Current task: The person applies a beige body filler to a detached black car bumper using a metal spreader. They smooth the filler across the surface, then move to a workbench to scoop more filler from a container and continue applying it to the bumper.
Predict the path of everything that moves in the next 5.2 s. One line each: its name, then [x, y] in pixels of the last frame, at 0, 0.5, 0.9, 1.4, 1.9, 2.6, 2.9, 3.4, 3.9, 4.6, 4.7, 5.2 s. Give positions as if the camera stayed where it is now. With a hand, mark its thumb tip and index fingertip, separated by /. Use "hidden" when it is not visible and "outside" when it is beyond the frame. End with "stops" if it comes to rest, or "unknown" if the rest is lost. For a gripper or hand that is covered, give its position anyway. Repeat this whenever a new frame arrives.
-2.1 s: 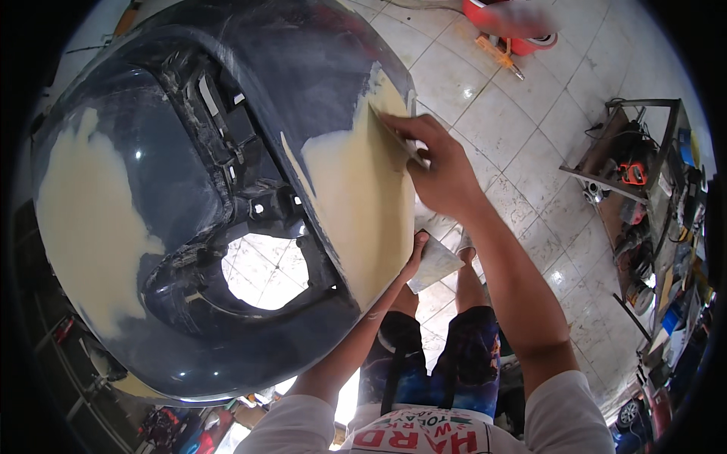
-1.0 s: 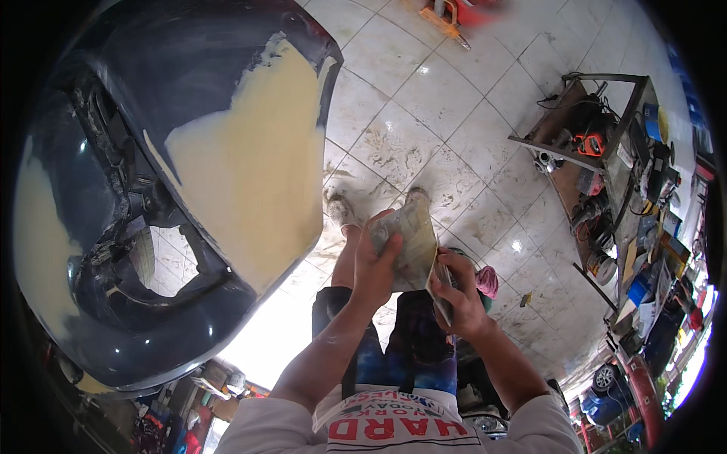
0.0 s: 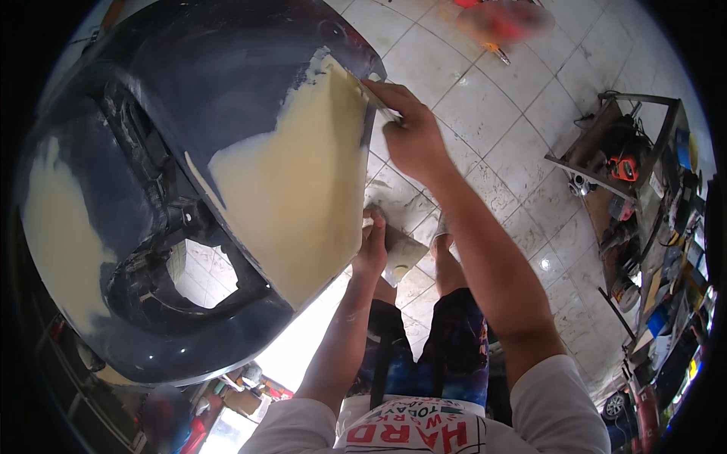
metal filler spreader: [377, 100] [393, 92] [343, 79] [321, 210] [342, 288] [352, 61] [332, 87] [325, 233] [412, 318] [484, 270] [499, 263] [426, 141]
wide metal filler spreader: [398, 252] [402, 248] [402, 248] [379, 276] [404, 244] [400, 249] [404, 249] [421, 248] [405, 244] [425, 265] [427, 261] [395, 233]
left hand: [378, 220]/[379, 221] [385, 211]/[380, 208] [389, 211]/[385, 216] [390, 211]/[380, 201] [369, 239]/[372, 213] [393, 211]/[381, 222] [398, 212]/[386, 220] [395, 225]/[378, 218] [404, 224]/[395, 216] [418, 258]/[414, 239] [428, 258]/[422, 238] [408, 252]/[404, 235]
right hand: [395, 130]/[370, 87] [402, 108]/[377, 72] [355, 101]/[329, 62] [348, 232]/[294, 194] [336, 316]/[312, 303] [375, 82]/[344, 50] [351, 106]/[322, 69] [333, 267]/[304, 227] [401, 333]/[392, 322] [480, 285]/[474, 268] [482, 284]/[475, 269] [443, 165]/[420, 133]

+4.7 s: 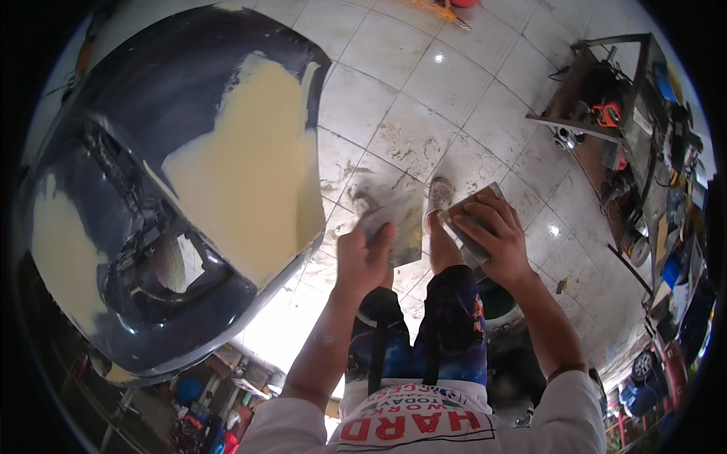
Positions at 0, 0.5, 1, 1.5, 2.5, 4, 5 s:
metal filler spreader: [475, 221] [375, 113] [344, 125] [282, 58] [305, 266] [264, 111] [474, 365]
wide metal filler spreader: [394, 229] [364, 208] [376, 200] [364, 190] [347, 198] [383, 240] [419, 321]
left hand: [394, 225]/[386, 207] [380, 225]/[373, 209] [372, 207]/[365, 197] [359, 198]/[355, 194] [352, 205]/[350, 205] [368, 235]/[357, 215] [410, 329]/[392, 291]
right hand: [462, 247]/[449, 231] [397, 133]/[369, 107] [353, 141]/[327, 108] [303, 77]/[270, 53] [321, 302]/[288, 294] [284, 119]/[241, 106] [470, 356]/[458, 372]

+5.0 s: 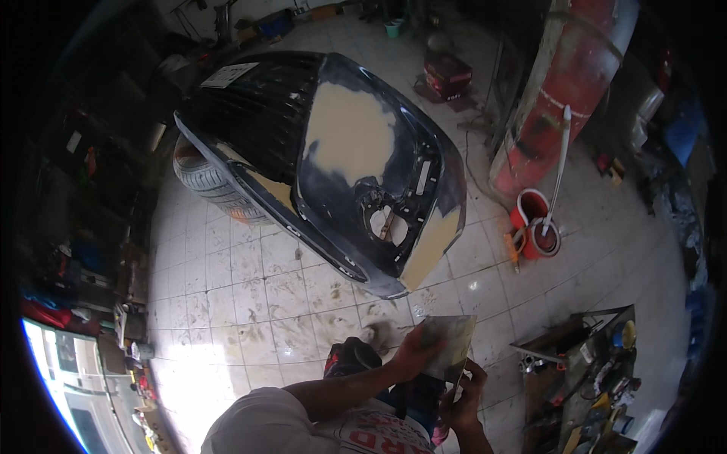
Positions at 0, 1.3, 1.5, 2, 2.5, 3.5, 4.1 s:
metal filler spreader: [458, 384] [297, 286] [230, 275] [173, 261] [172, 209] [182, 269] [241, 346]
wide metal filler spreader: [446, 345] [167, 309] [158, 291] [126, 230] [135, 215] [189, 111] [231, 141]
left hand: [444, 343]/[443, 325] [160, 310]/[164, 294] [151, 288]/[155, 277] [118, 235]/[114, 225] [132, 216]/[136, 211] [184, 114]/[191, 116] [216, 144]/[239, 133]
right hand: [449, 388]/[457, 374] [299, 287]/[304, 275] [237, 293]/[221, 266] [182, 270]/[166, 256] [200, 184]/[176, 189] [178, 284]/[195, 263] [234, 358]/[258, 346]

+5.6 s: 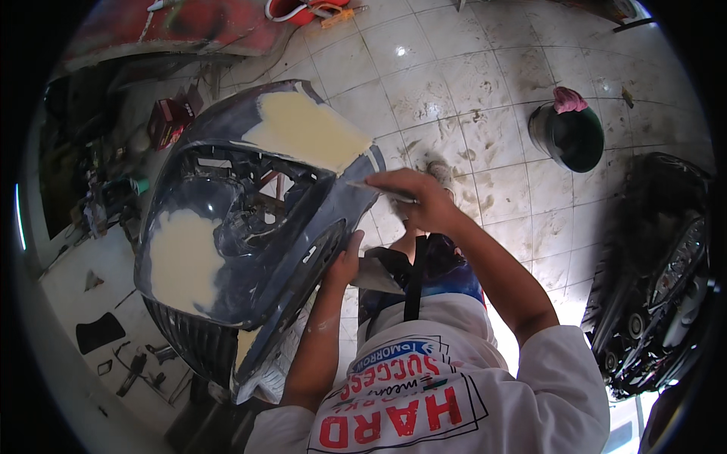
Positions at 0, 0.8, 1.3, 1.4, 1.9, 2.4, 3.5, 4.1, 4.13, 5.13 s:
metal filler spreader: [384, 191] [371, 228] [357, 175] [357, 178] [370, 224] [454, 266] [392, 185] [373, 213] [373, 215] [370, 235]
wide metal filler spreader: [375, 276] [361, 290] [360, 284] [362, 285] [356, 287] [387, 268] [374, 281] [374, 270] [373, 271] [355, 279]
left hand: [362, 235]/[346, 228] [350, 239]/[345, 227] [352, 232]/[343, 222] [351, 233]/[342, 222] [350, 238]/[339, 222] [379, 261]/[381, 252] [369, 244]/[367, 232] [360, 229]/[356, 215] [360, 230]/[356, 215] [346, 234]/[348, 221]
right hand: [397, 199]/[372, 181] [374, 245]/[363, 229] [377, 182]/[349, 172] [377, 187]/[348, 177] [381, 244]/[362, 228] [452, 280]/[460, 252] [414, 201]/[382, 182] [380, 229]/[358, 210] [378, 236]/[359, 216] [374, 258]/[358, 239]

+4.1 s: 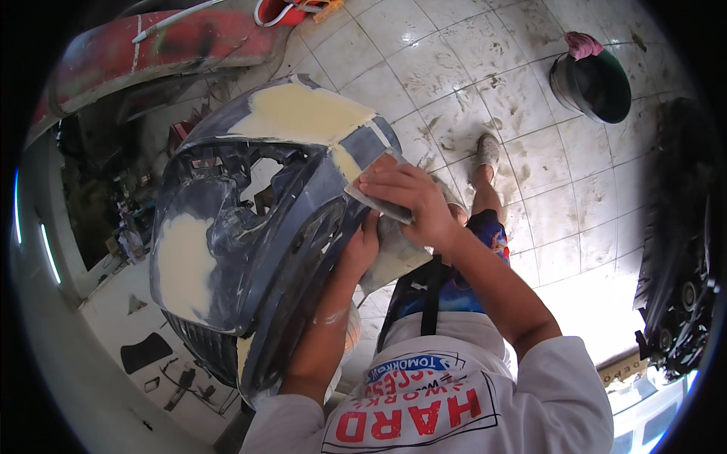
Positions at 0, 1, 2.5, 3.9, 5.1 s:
metal filler spreader: [382, 185] [385, 211] [371, 136] [477, 225] [458, 408]
wide metal filler spreader: [395, 254] [378, 266] [384, 255] [419, 260] [415, 419]
left hand: [373, 209]/[368, 192] [361, 216]/[361, 201] [372, 205]/[355, 193] [415, 253]/[423, 243] [411, 426]/[404, 409]
right hand: [393, 211]/[363, 188] [395, 239]/[369, 217] [405, 144]/[359, 130] [482, 241]/[486, 199] [424, 389]/[414, 387]

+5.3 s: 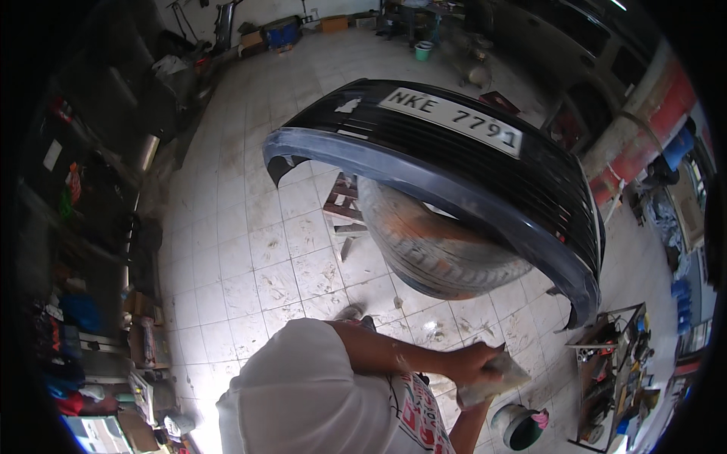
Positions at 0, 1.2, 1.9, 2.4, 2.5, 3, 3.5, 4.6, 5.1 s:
metal filler spreader: [463, 410] [261, 234] [286, 140] [292, 142] [291, 144] [295, 138] [295, 136] [294, 148] [290, 166]
wide metal filler spreader: [493, 380] [265, 194] [274, 183] stops
left hand: [497, 379]/[502, 365] [279, 170]/[286, 184] [293, 169]/[307, 181] [293, 179]/[298, 190] [293, 179]/[298, 191] [293, 178]/[296, 191] [289, 170]/[292, 189] [288, 173]/[288, 184] [290, 175]/[290, 192]
right hand: [493, 372]/[483, 362] [282, 270]/[279, 220] [272, 153]/[288, 133] [277, 156]/[292, 135] [276, 157]/[291, 137] [280, 152]/[293, 131] [279, 148]/[296, 131] [277, 158]/[294, 142] [277, 172]/[290, 159]

